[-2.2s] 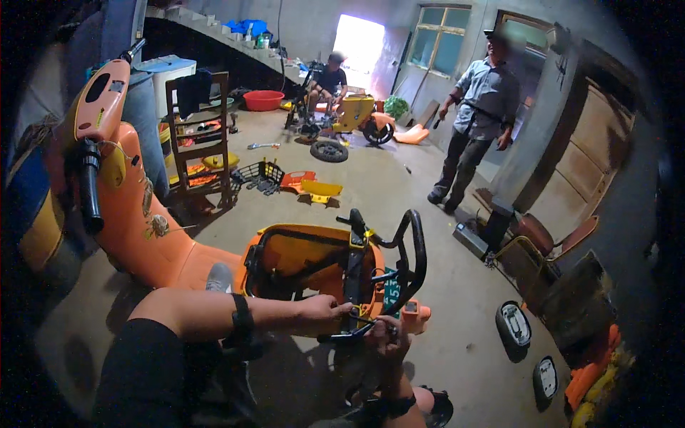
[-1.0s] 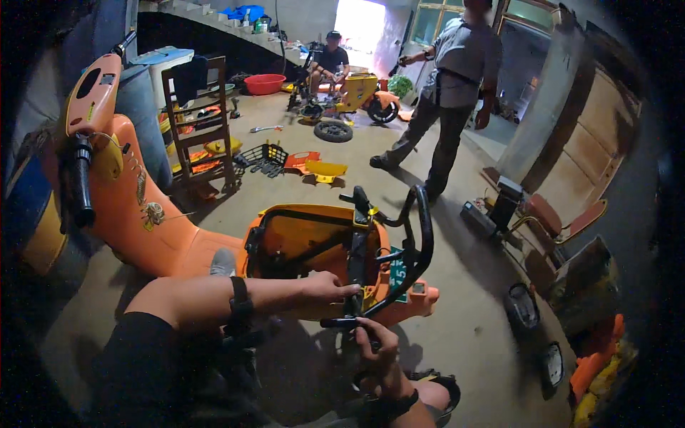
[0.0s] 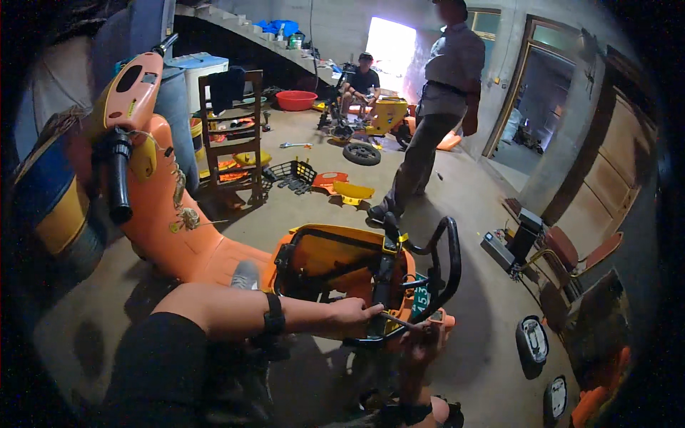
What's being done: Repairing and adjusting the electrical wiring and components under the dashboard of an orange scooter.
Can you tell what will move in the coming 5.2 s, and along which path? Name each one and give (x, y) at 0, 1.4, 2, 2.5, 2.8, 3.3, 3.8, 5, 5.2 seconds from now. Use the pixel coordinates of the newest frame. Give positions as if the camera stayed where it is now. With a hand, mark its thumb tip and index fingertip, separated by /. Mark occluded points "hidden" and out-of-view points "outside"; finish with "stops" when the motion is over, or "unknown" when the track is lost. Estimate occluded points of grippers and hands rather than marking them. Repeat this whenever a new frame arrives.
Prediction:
metal socket wrench: (398, 320) (376, 330) (399, 319) (372, 332) (395, 326) (394, 319) (386, 330) (396, 325) (397, 319)
right hand: (405, 330)/(410, 324) (369, 369)/(368, 348) (419, 322)/(411, 323) (363, 362)/(359, 348) (406, 340)/(407, 334) (408, 327)/(410, 324) (395, 346)/(397, 341) (410, 333)/(411, 331) (422, 321)/(420, 322)

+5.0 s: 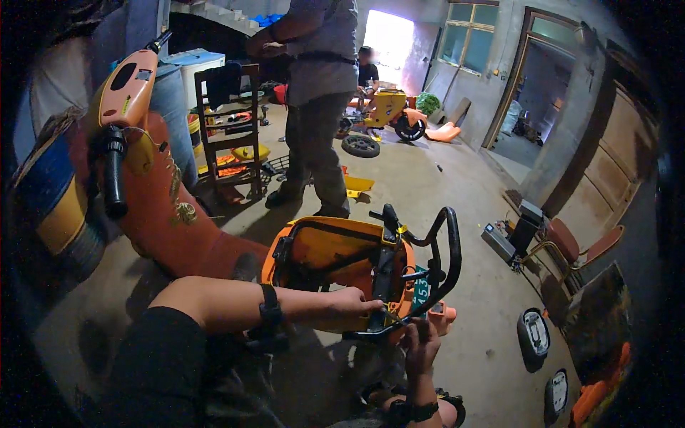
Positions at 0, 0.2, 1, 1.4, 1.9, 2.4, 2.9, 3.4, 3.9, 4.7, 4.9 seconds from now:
metal socket wrench: (397, 318) (397, 312) (399, 317) (388, 316) (392, 319) (398, 313) (389, 320) (389, 313) (377, 320) (394, 316) (393, 315)
left hand: (385, 304)/(360, 318) (381, 305)/(358, 316) (378, 305)/(358, 318) (377, 305)/(357, 319) (377, 310)/(361, 315) (381, 308)/(358, 319) (373, 306)/(352, 319) (375, 304)/(354, 318) (380, 303)/(354, 310) (333, 237)/(324, 240) (365, 283)/(355, 279)
right hand: (411, 326)/(412, 324) (423, 314)/(421, 314) (414, 326)/(411, 324) (397, 331)/(399, 325) (400, 333)/(402, 327) (411, 321)/(407, 321) (383, 337)/(384, 333) (404, 321)/(404, 317) (383, 342)/(382, 337) (411, 321)/(408, 321) (400, 330)/(401, 327)

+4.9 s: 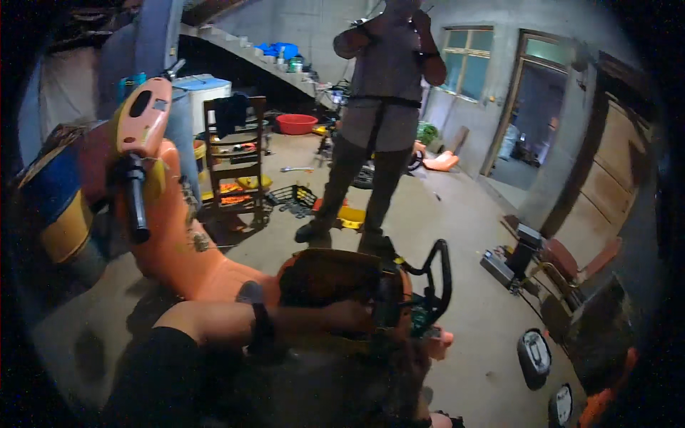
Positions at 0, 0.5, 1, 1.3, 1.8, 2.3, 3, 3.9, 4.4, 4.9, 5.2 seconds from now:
metal socket wrench: (391, 340) (388, 339) (394, 341) (391, 338) (377, 346) (388, 336) (388, 341) (389, 340) (373, 344) (387, 341) (390, 337)
left hand: (364, 310)/(355, 306) (374, 328)/(357, 329) (376, 329)/(348, 338) (374, 327)/(351, 337) (381, 329)/(353, 333) (372, 327)/(353, 336) (374, 329)/(351, 336) stops
right hand: (398, 352)/(398, 349) (407, 345)/(404, 344) (413, 346)/(410, 346) (413, 343)/(407, 341) (376, 375)/(375, 365) (399, 344)/(398, 338) (405, 350)/(399, 349) (401, 351)/(402, 344) (371, 361)/(372, 351) (400, 350)/(396, 345) (409, 340)/(403, 338)

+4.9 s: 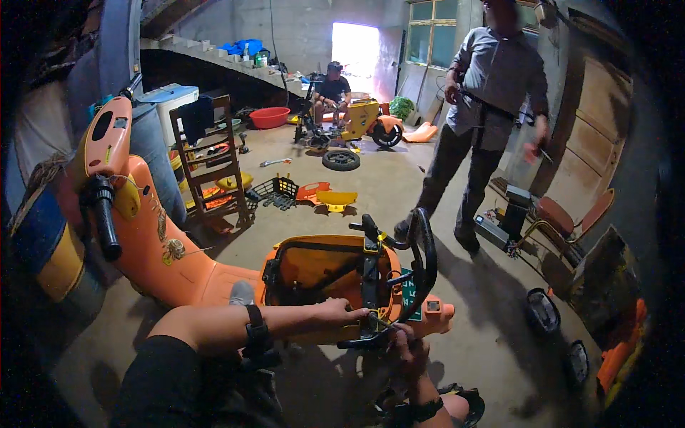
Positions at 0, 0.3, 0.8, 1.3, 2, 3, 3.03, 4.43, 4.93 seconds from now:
metal socket wrench: (383, 322) (386, 318) (379, 328) (386, 319) (391, 318) (390, 318) (389, 318) (389, 323) (370, 327)
right hand: (396, 331)/(391, 327) (405, 319)/(399, 318) (380, 347)/(378, 343) (394, 327)/(396, 321) (412, 321)/(408, 323) (406, 320)/(402, 319) (403, 323)/(399, 321) (400, 328)/(397, 325) (369, 350)/(366, 340)

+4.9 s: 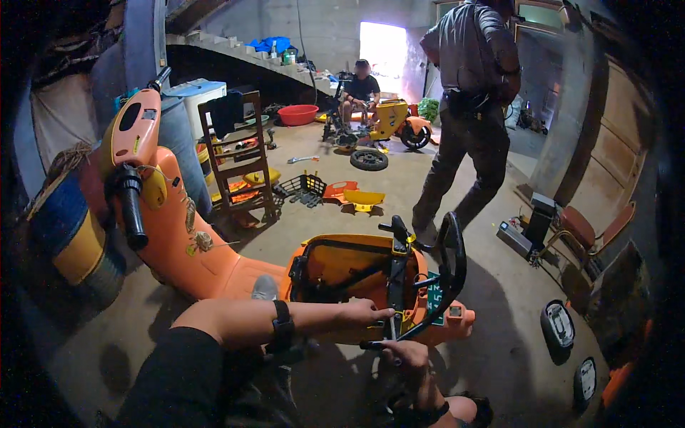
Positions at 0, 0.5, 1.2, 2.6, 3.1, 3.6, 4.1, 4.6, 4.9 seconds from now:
metal socket wrench: (393, 328) (413, 321) (415, 323) (390, 329) (389, 323) (402, 320) (386, 326) (409, 316) (385, 330)
right hand: (390, 351)/(389, 342) (423, 328)/(425, 321) (431, 329)/(427, 328) (392, 350)/(394, 346) (390, 337)/(393, 334) (425, 322)/(418, 323) (378, 351)/(381, 341) (431, 321)/(427, 319) (376, 355)/(377, 346)

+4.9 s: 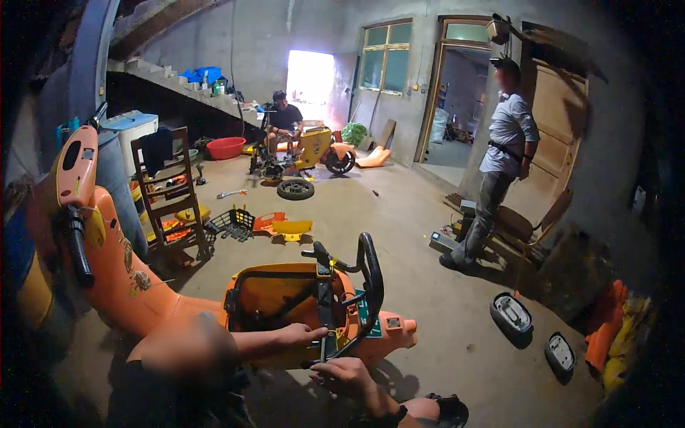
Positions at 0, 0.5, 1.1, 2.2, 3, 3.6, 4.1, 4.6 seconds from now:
metal socket wrench: (323, 349) (336, 333) (329, 346) (331, 335) (340, 343) (327, 353) (334, 339) (334, 347)
right hand: (319, 373)/(318, 364) (355, 330)/(351, 332) (336, 367)/(333, 357) (350, 340)/(351, 334) (355, 349)/(355, 343) (326, 380)/(324, 373) (344, 341)/(339, 343) (345, 368)/(340, 359)

